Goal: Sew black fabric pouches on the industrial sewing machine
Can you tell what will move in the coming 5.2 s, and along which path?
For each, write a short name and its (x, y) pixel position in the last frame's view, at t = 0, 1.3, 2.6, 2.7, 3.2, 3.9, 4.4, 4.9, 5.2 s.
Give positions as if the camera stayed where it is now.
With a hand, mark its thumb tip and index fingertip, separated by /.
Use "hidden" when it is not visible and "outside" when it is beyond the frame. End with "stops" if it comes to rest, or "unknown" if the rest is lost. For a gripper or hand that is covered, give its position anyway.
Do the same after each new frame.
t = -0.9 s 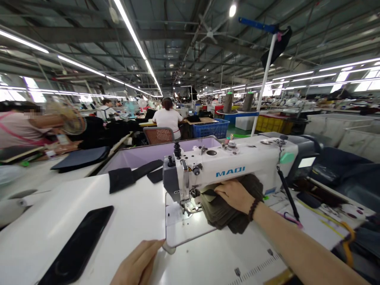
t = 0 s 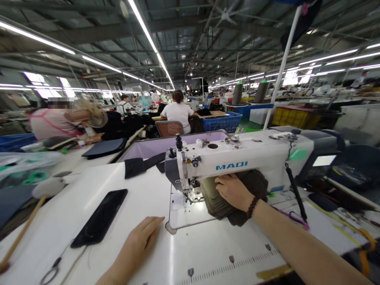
black and olive fabric pouch piece: (229, 190) (233, 193) (167, 235) stops
left hand: (155, 228)/(164, 220) (156, 226)/(165, 218) (136, 254)/(146, 248) (135, 252)/(141, 232) (132, 249)/(143, 238) (133, 249)/(141, 236) (131, 247)/(140, 234) stops
right hand: (220, 189)/(219, 193) (235, 206)/(235, 212) (194, 226)/(194, 227) (193, 221)/(195, 211) (195, 233)/(193, 225) (192, 234)/(195, 226) stops

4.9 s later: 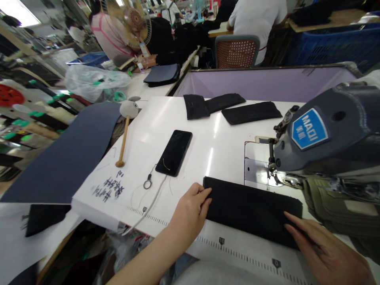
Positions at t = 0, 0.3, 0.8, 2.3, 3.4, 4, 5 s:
black and olive fabric pouch piece: (251, 211) (251, 210) (250, 209) (244, 207) stops
right hand: (292, 235)/(285, 216) (291, 233)/(285, 216) (291, 235)/(285, 215) (291, 225)/(281, 214) (292, 224)/(281, 209) (290, 221)/(278, 209) (279, 216)/(264, 205)

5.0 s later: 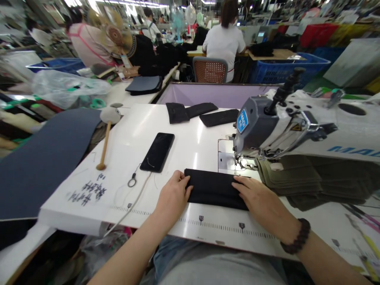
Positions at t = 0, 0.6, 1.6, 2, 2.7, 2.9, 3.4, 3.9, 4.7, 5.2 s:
black and olive fabric pouch piece: (216, 188) (212, 184) (214, 185) (216, 164) (226, 154) (226, 153) (226, 152) (227, 151) (225, 153) (223, 146)
left hand: (188, 184)/(191, 177) (229, 200)/(224, 182) (194, 184)/(192, 169) (218, 174)/(214, 160) (234, 173)/(231, 163) (234, 172)/(231, 162) (234, 171)/(231, 162) (234, 171)/(231, 165) (236, 179)/(235, 178) (235, 171)/(234, 171)
right hand: (242, 190)/(232, 185) (231, 194)/(231, 187) (226, 201)/(224, 181) (236, 189)/(232, 179) (243, 182)/(238, 176) (243, 181)/(238, 175) (243, 181)/(238, 175) (243, 180)/(238, 174) (244, 184)/(239, 180) (241, 179)/(239, 170)

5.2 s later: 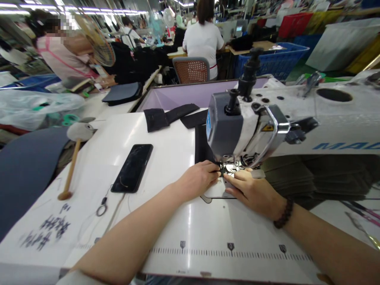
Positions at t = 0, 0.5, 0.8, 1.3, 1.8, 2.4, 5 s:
black and olive fabric pouch piece: (205, 152) (203, 147) (204, 146) (201, 146) (188, 184) (189, 183) (206, 168)
left hand: (220, 180)/(220, 179) (219, 175)/(219, 173) (219, 176)/(219, 173) (219, 177)/(219, 172) (223, 207)/(222, 196) (221, 202)/(225, 195) (217, 194)/(216, 176)
right hand: (228, 188)/(225, 177) (228, 188)/(225, 176) (227, 188)/(225, 177) (227, 187)/(225, 177) (231, 196)/(228, 191) (230, 204)/(230, 201) (245, 204)/(245, 200)

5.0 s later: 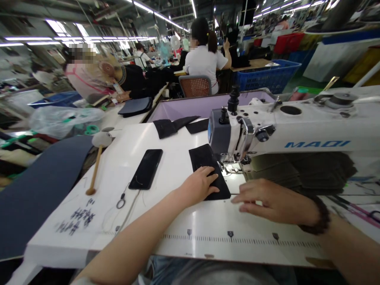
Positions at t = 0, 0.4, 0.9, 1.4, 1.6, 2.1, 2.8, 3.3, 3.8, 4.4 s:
black and olive fabric pouch piece: (208, 169) (209, 160) (209, 159) (209, 158) (209, 162) (207, 154) (205, 150) (204, 150) (196, 186) (196, 183)
left hand: (218, 190)/(217, 175) (220, 179)/(221, 169) (220, 179)/(221, 169) (220, 177)/(221, 171) (221, 186)/(221, 187) (220, 178)/(220, 177) (219, 175)/(219, 172) (219, 174)/(218, 173) (222, 202)/(223, 194) (219, 200)/(224, 193)
right hand: (240, 193)/(240, 192) (230, 186)/(227, 181) (230, 186)/(226, 180) (229, 186)/(225, 178) (229, 191)/(227, 188) (228, 184)/(224, 177) (227, 184)/(225, 176) (227, 183)/(226, 177) (230, 188)/(228, 187) (230, 198)/(231, 197)

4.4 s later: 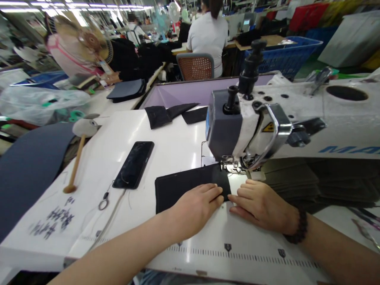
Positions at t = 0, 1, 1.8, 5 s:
black and olive fabric pouch piece: (190, 184) (185, 161) (174, 164) (181, 125)
left hand: (216, 207)/(223, 198) (215, 176)/(218, 173) (201, 177)/(206, 169) unknown
right hand: (231, 208)/(231, 203) (227, 192)/(224, 178) (230, 192)/(225, 185) (327, 230)/(332, 242)

